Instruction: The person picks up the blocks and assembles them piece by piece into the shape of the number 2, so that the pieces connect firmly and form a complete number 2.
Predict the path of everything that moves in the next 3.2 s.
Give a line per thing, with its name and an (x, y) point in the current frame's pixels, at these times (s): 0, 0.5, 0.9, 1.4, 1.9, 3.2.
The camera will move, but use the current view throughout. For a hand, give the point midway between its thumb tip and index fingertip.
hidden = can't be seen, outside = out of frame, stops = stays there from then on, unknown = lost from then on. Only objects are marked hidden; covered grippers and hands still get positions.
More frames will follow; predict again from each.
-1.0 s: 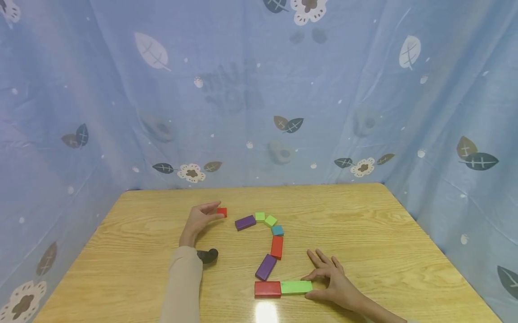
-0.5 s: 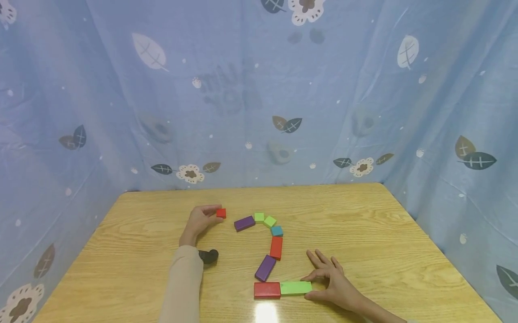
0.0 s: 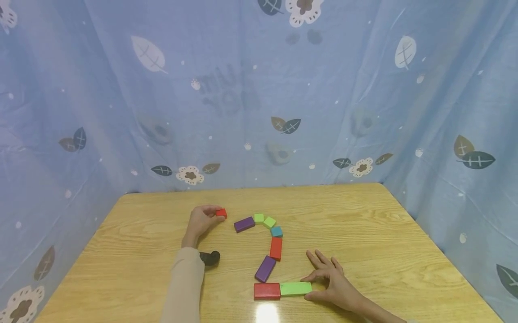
small red block: (221, 213) (217, 206) (212, 206) (214, 215) (222, 223) (229, 231)
left hand: (223, 215) (218, 208) (215, 206) (216, 215) (225, 225) (233, 233)

